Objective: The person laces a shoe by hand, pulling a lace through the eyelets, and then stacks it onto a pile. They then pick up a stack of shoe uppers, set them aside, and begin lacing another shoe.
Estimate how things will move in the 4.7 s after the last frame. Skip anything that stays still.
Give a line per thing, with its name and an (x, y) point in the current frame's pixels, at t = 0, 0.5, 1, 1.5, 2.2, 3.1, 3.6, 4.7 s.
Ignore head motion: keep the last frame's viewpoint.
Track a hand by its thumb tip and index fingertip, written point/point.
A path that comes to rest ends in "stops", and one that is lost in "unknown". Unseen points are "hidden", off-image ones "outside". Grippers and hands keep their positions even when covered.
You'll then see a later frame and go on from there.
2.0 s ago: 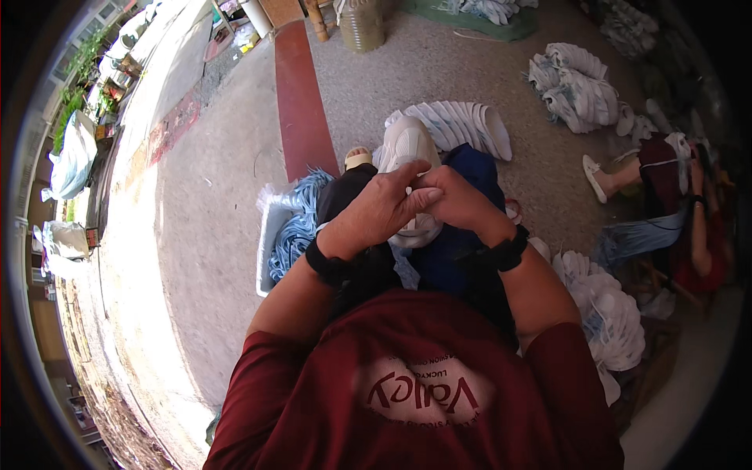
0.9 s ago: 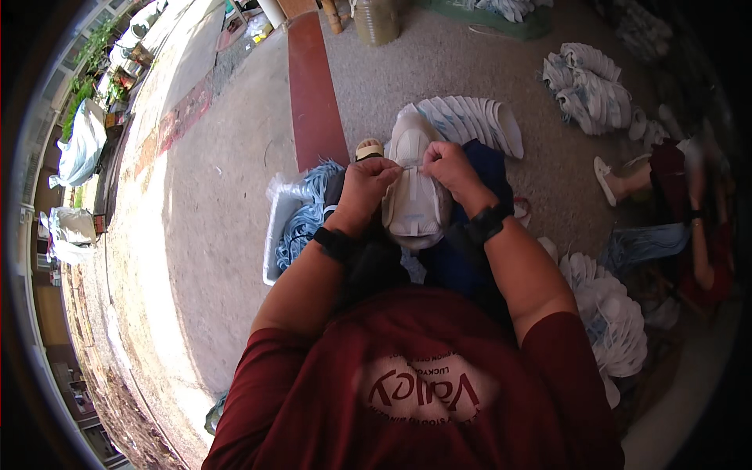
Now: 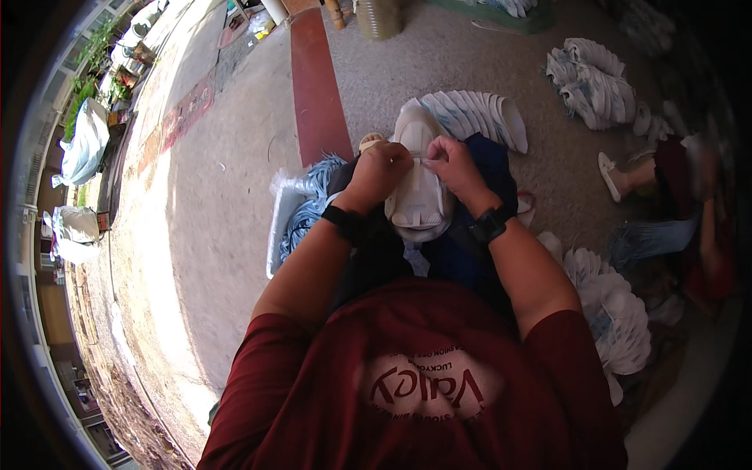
light blue shoelace: (419, 160) (420, 160) (411, 159) (414, 164) (415, 153) (429, 157) (415, 155) (434, 154)
left hand: (407, 162)/(404, 162) (414, 164)/(407, 159) (326, 166)/(323, 162) (171, 241)/(178, 240) (235, 268)/(236, 273) (419, 184)/(426, 176) (398, 167)/(400, 155) (423, 167)/(424, 162)
right hand: (427, 166)/(430, 160) (430, 162)/(431, 158) (449, 163)/(454, 166) (672, 182)/(670, 188) (621, 230)/(623, 238) (440, 153)/(444, 158) (428, 154)/(438, 154) (436, 158)/(430, 155)

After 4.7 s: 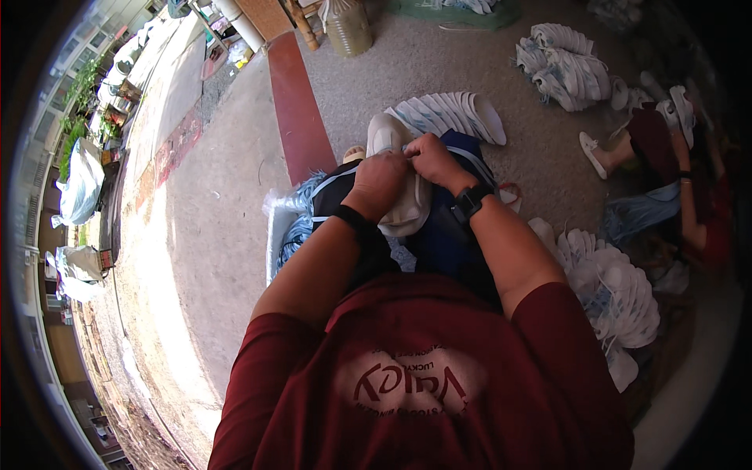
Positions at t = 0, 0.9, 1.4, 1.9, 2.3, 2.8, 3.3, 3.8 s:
light blue shoelace: (408, 156) (366, 161) (390, 158) (389, 154) (387, 160) (384, 167) (374, 188) (399, 181)
left hand: (398, 169)/(399, 165) (332, 184)/(334, 187) (380, 155)/(376, 153) (383, 154)/(377, 154) (393, 169)/(390, 164) (381, 172)/(383, 167) (374, 170)/(372, 164) (396, 213)/(405, 209)
right hand: (410, 160)/(405, 157) (393, 170)/(387, 162) (394, 164)/(392, 151) (394, 148)/(395, 145) (395, 160)/(395, 156) (395, 174)/(398, 167) (407, 289)/(435, 281) (462, 125)/(456, 141)

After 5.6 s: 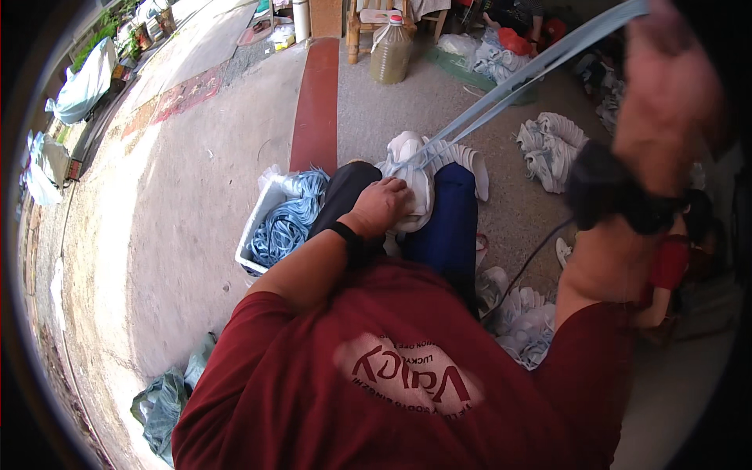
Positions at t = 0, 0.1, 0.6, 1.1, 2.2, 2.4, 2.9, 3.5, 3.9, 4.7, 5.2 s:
white shoe upper: (408, 180) (406, 181) (411, 176) (407, 174) (405, 170) (405, 170) (405, 168) (401, 167) (396, 169) (391, 169) (401, 176)
light blue shoelace: (441, 143) (442, 145) (417, 155) (399, 203) (400, 205) (399, 205) (399, 204) (398, 207) (398, 211) (403, 211) (392, 219)
left hand: (409, 208)/(411, 193) (408, 208)/(411, 193) (435, 206)/(423, 207) (428, 217)/(413, 217) (430, 221)/(414, 219) (430, 219)/(416, 219) (432, 222)/(414, 221) (433, 221)/(419, 220) (435, 220)/(420, 219) (437, 218)/(423, 219) (452, 228)/(430, 235)
right hand: (553, 14)/(561, 14) (568, 44)/(576, 37) (516, 37)/(501, 20) (425, 173)/(424, 169) (425, 175)/(424, 172) (423, 174)/(423, 173) (425, 171)/(424, 171) (417, 166)/(418, 167) (409, 164)/(405, 164) (410, 173)/(413, 173) (402, 164)/(410, 164)

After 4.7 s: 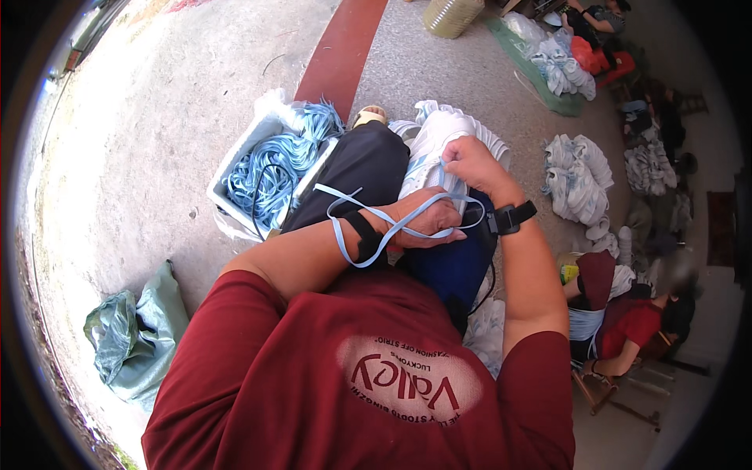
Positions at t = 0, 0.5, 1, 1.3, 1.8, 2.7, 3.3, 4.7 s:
white shoe upper: (432, 167) (436, 170) (450, 174) (456, 175) (456, 175) (433, 177) stops
light blue shoelace: (421, 208) (406, 217) (419, 196) (428, 200) (435, 200) (442, 168) stops
left hand: (460, 238)/(442, 230) (476, 267)/(448, 261) (461, 270)/(447, 258) (463, 272)/(459, 259) (437, 281)/(430, 273) (425, 174)/(422, 159) (427, 161)/(421, 157) (415, 160)/(414, 156)
right hand: (444, 163)/(446, 163) (438, 147)/(446, 149) (459, 150)/(465, 157) (453, 201)/(454, 199) (475, 236)/(476, 246) (455, 180)/(464, 182) (459, 201)/(459, 199) (464, 193)/(457, 177)

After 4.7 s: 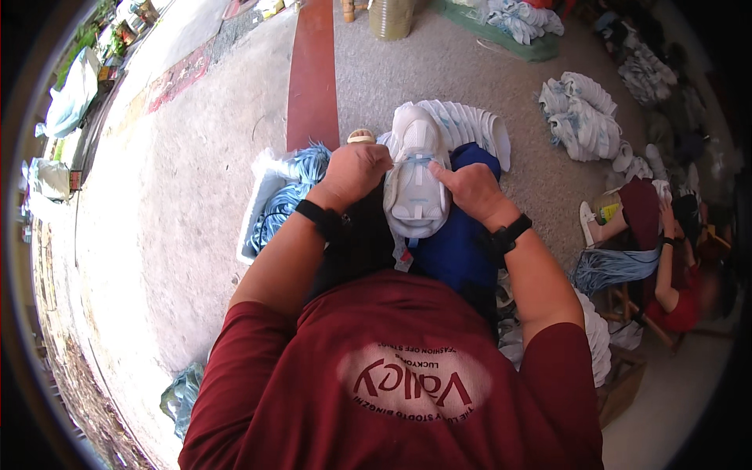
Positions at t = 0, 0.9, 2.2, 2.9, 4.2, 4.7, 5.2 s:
left hand: (389, 167)/(388, 163) (198, 269)/(198, 270) (390, 166)/(388, 170) (388, 166)/(386, 169) (400, 153)/(400, 159) (404, 151)/(402, 158) (406, 153)/(400, 154)
right hand: (448, 178)/(435, 166) (595, 293)/(595, 297) (443, 158)/(448, 161) (432, 163)/(439, 165) (407, 184)/(412, 185) (426, 159)/(422, 156) (419, 161)/(415, 157)

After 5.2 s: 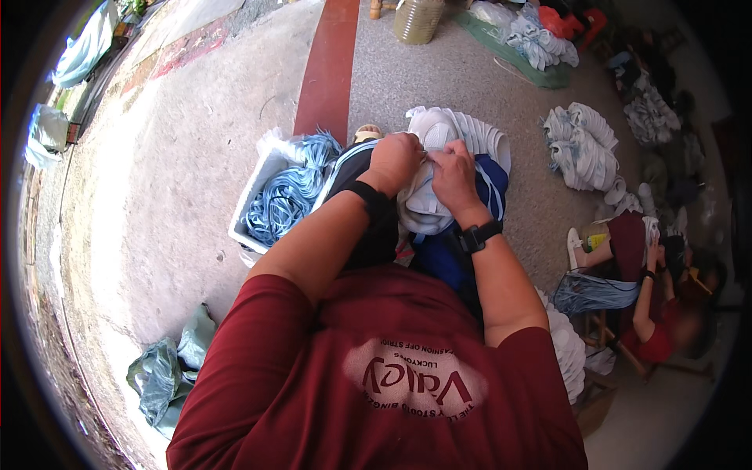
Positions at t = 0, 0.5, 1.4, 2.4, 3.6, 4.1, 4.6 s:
light blue shoelace: (429, 154) (480, 178) (455, 167) (453, 182) (437, 158) (443, 166) (440, 169)
left hand: (421, 153)/(414, 153) (410, 162)/(412, 158) (436, 174)/(423, 166) (421, 165)/(418, 163) (424, 159)/(419, 153) (437, 155)/(427, 162) (437, 163)/(434, 167)
right hand: (433, 162)/(429, 158) (418, 160)/(417, 160) (462, 203)/(455, 212) (500, 206)/(498, 217) (454, 155)/(453, 161) (462, 157)/(459, 166) (448, 180)/(451, 181)

